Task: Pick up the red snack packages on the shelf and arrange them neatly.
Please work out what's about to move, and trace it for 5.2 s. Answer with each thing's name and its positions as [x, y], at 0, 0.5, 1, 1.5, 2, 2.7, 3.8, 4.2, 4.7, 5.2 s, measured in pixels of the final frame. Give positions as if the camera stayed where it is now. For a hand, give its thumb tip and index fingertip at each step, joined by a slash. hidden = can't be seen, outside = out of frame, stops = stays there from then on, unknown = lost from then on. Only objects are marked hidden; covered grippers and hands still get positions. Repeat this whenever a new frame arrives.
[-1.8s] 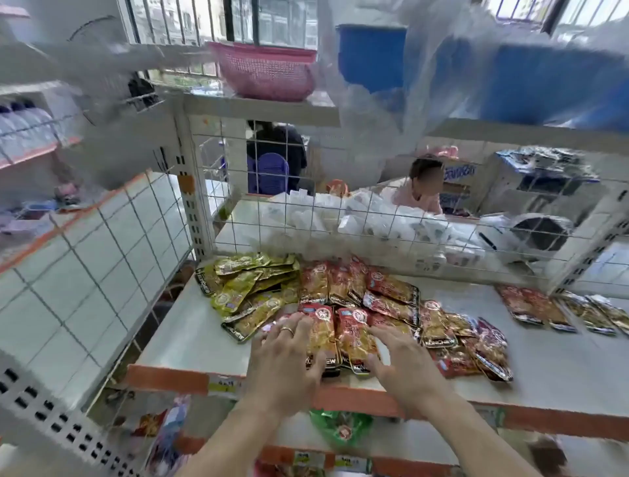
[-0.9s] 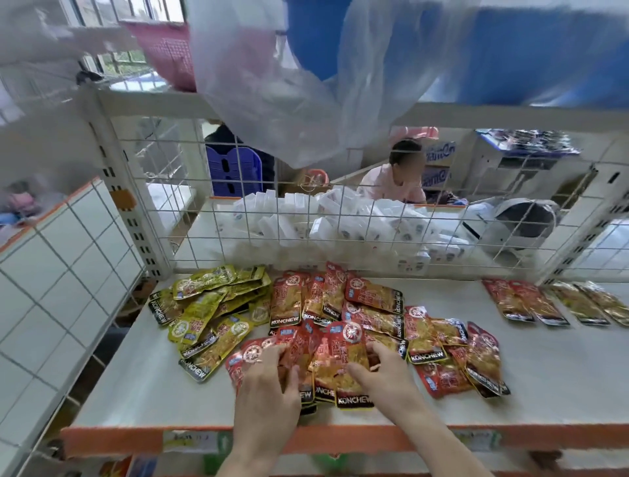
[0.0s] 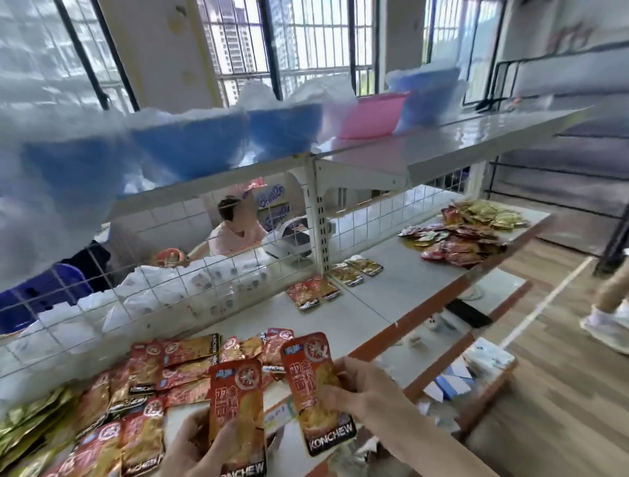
red KONCHEW snack packet: [237, 418] outside [376, 388] [402, 345] [352, 314] [328, 319] stops
red KONCHEW snack packet: [317, 392] outside [434, 360] [438, 312] [382, 297] [356, 305] [348, 314] stops
left hand: [240, 427]/[234, 418] outside [390, 394]/[371, 382] [413, 346]/[399, 344] [353, 315]/[346, 310] [327, 317]/[321, 317] [342, 331]/[329, 318] [346, 337]/[334, 325] [343, 323]/[332, 316] [431, 292]/[423, 279]
right hand: [312, 396]/[315, 383] outside/[357, 461] [444, 358]/[432, 352] [443, 306]/[436, 305] [386, 291]/[382, 291] [359, 301]/[356, 298] [355, 325]/[344, 310] [351, 321]/[338, 308] [359, 308]/[345, 294] [448, 259]/[436, 247]

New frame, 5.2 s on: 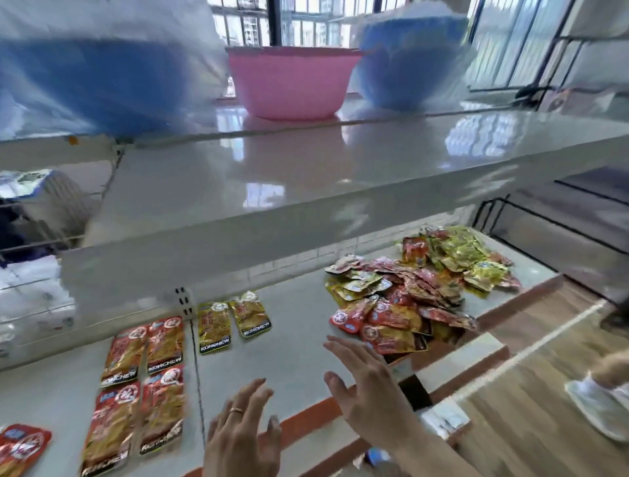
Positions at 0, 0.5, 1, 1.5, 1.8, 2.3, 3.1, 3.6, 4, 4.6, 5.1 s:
red KONCHEW snack packet: hidden [421, 321] [421, 321] [421, 321] [421, 321] [432, 314] [387, 305] [310, 380] [208, 454] [167, 459] [156, 439]
yellow KONCHEW snack packet: [486, 274] [486, 274] [486, 274] [486, 274] [486, 274] [482, 278] [445, 283] [373, 330] [283, 392] [241, 401] [231, 385]
left hand: [277, 426]/[277, 393] [410, 390]/[401, 361] [411, 338]/[376, 303] [415, 322]/[384, 305] [440, 304]/[410, 296] [447, 325]/[455, 315] [418, 310]/[428, 293] [325, 360]/[322, 377] [207, 459]/[183, 455] [161, 458]/[141, 447] [149, 429]/[132, 424]
right hand: [324, 372]/[320, 337] [445, 345]/[432, 319] [437, 329]/[434, 300] [450, 307]/[437, 284] [501, 280]/[474, 258] [497, 286]/[481, 274] [445, 279]/[446, 283] [377, 325]/[368, 325] [294, 385]/[284, 382] [252, 394]/[242, 389] [239, 379]/[234, 376]

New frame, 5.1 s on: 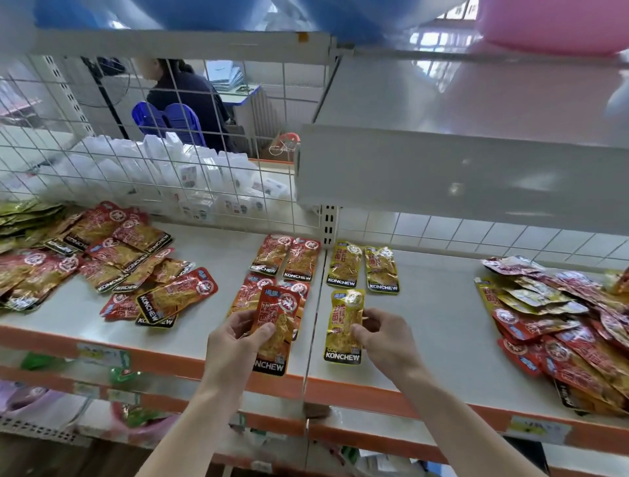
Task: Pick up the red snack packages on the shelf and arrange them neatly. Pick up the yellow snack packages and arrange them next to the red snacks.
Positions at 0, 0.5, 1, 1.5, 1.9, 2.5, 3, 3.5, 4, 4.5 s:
red KONCHEW snack packet: [274, 330] [263, 306] [239, 275] [229, 259] [244, 254] [246, 251] [244, 247] [238, 249] stops
yellow KONCHEW snack packet: [345, 326] [327, 318] [321, 314] [321, 309] [323, 308] [329, 309] [330, 310] [339, 322] stops
red KONCHEW snack packet: [177, 295] [177, 295] [177, 295] [170, 291] [189, 286] stops
left hand: [275, 322]/[265, 310] [258, 299]/[253, 287] [234, 269]/[232, 261] [224, 250]/[215, 237] [237, 254]/[238, 247] [244, 263]/[247, 249] [246, 257]/[246, 244] [253, 268]/[254, 258] [342, 333]/[346, 308] [571, 476]/[553, 432]
right hand: [354, 324]/[350, 319] [342, 318]/[346, 311] [334, 311]/[342, 299] [328, 312]/[332, 293] [324, 315]/[330, 295] [336, 319]/[330, 298] [335, 317]/[331, 297] [338, 320]/[336, 303] [402, 358]/[414, 330] outside

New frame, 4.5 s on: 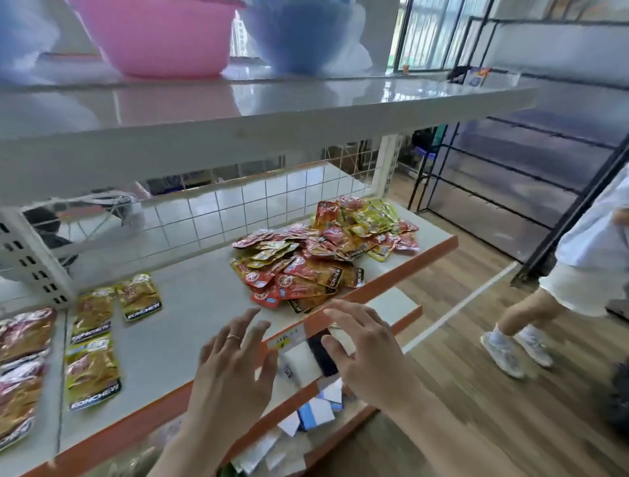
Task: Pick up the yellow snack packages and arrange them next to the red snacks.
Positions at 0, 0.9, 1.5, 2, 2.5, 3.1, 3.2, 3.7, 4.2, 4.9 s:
red KONCHEW snack packet: [340, 240] [340, 240] [340, 240] [340, 240] [341, 229] [315, 257] [303, 266] [223, 321] [117, 414] [88, 401]
yellow KONCHEW snack packet: hidden [369, 227] [369, 227] [369, 227] [371, 226] [361, 229] [351, 236] [279, 286] [191, 358] [169, 334]
left hand: [270, 355]/[265, 335] [355, 287]/[350, 268] [360, 244]/[347, 234] [358, 235]/[337, 234] [347, 242]/[338, 218] [321, 254]/[314, 244] [309, 262]/[301, 253] [224, 319]/[222, 312] [106, 414]/[105, 403] [79, 398]/[77, 388]
right hand: [323, 335]/[322, 306] [390, 270]/[388, 253] [387, 242]/[380, 226] [390, 232]/[369, 212] [391, 227]/[381, 216] [364, 224]/[359, 219] [352, 230]/[347, 222] [285, 276]/[276, 272] [205, 342]/[194, 340] [184, 324]/[174, 320]

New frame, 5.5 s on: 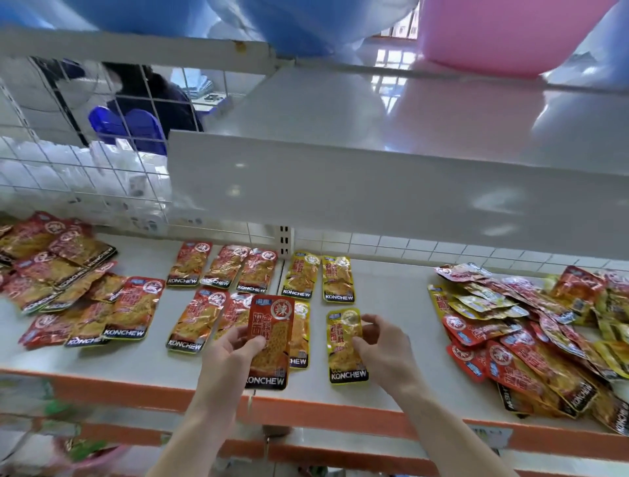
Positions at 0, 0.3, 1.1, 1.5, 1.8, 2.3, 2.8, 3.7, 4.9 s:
red KONCHEW snack packet: [269, 341] [250, 350] [245, 349] [203, 346] [150, 323] [143, 316] [152, 315] [142, 309] [138, 324]
yellow KONCHEW snack packet: [347, 345] [334, 346] [334, 330] [339, 332] stops
red KONCHEW snack packet: [134, 308] [134, 308] [134, 308] [134, 308] [134, 308] [119, 295] [132, 298] stops
left hand: [265, 339]/[270, 330] [249, 346]/[253, 337] [245, 344]/[249, 336] [205, 342]/[207, 332] [154, 316]/[162, 311] [145, 308]/[152, 306] [156, 327]/[155, 300] [161, 334]/[161, 303] [286, 377]/[295, 344]
right hand: [355, 338]/[354, 319] [342, 344]/[347, 331] [321, 349]/[324, 318] [299, 350]/[302, 321] [256, 350]/[258, 322] [242, 355]/[245, 328] [204, 340]/[212, 317] [198, 337]/[201, 310] [364, 396]/[372, 356]

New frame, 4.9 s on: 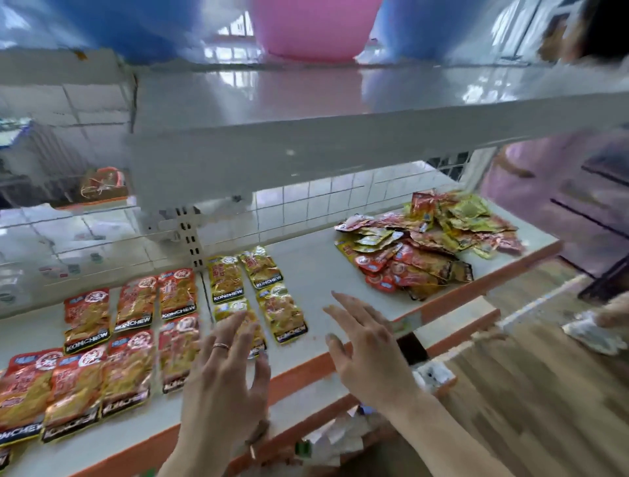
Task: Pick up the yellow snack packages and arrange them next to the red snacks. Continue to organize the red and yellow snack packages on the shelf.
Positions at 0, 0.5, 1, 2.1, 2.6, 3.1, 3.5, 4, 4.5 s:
red KONCHEW snack packet: hidden hidden hidden [429, 233] [429, 233] [422, 231] [436, 226] [417, 269] [319, 352]
yellow KONCHEW snack packet: hidden hidden [484, 221] [484, 221] [484, 221] [483, 236] [498, 215] [478, 240] [394, 312]
left hand: [260, 357]/[254, 330] [447, 342]/[430, 314] [450, 307]/[443, 274] [446, 243]/[428, 237] [438, 237]/[418, 234] [433, 244]/[408, 229] [438, 236]/[439, 227] [416, 263]/[412, 261] [317, 344]/[316, 335]
right hand: [328, 336]/[321, 305] [500, 322]/[484, 300] [504, 280]/[493, 265] [486, 244]/[478, 229] [476, 243]/[475, 227] [489, 256]/[478, 240] [499, 228]/[493, 220] [469, 241]/[452, 241] [385, 308]/[373, 299]

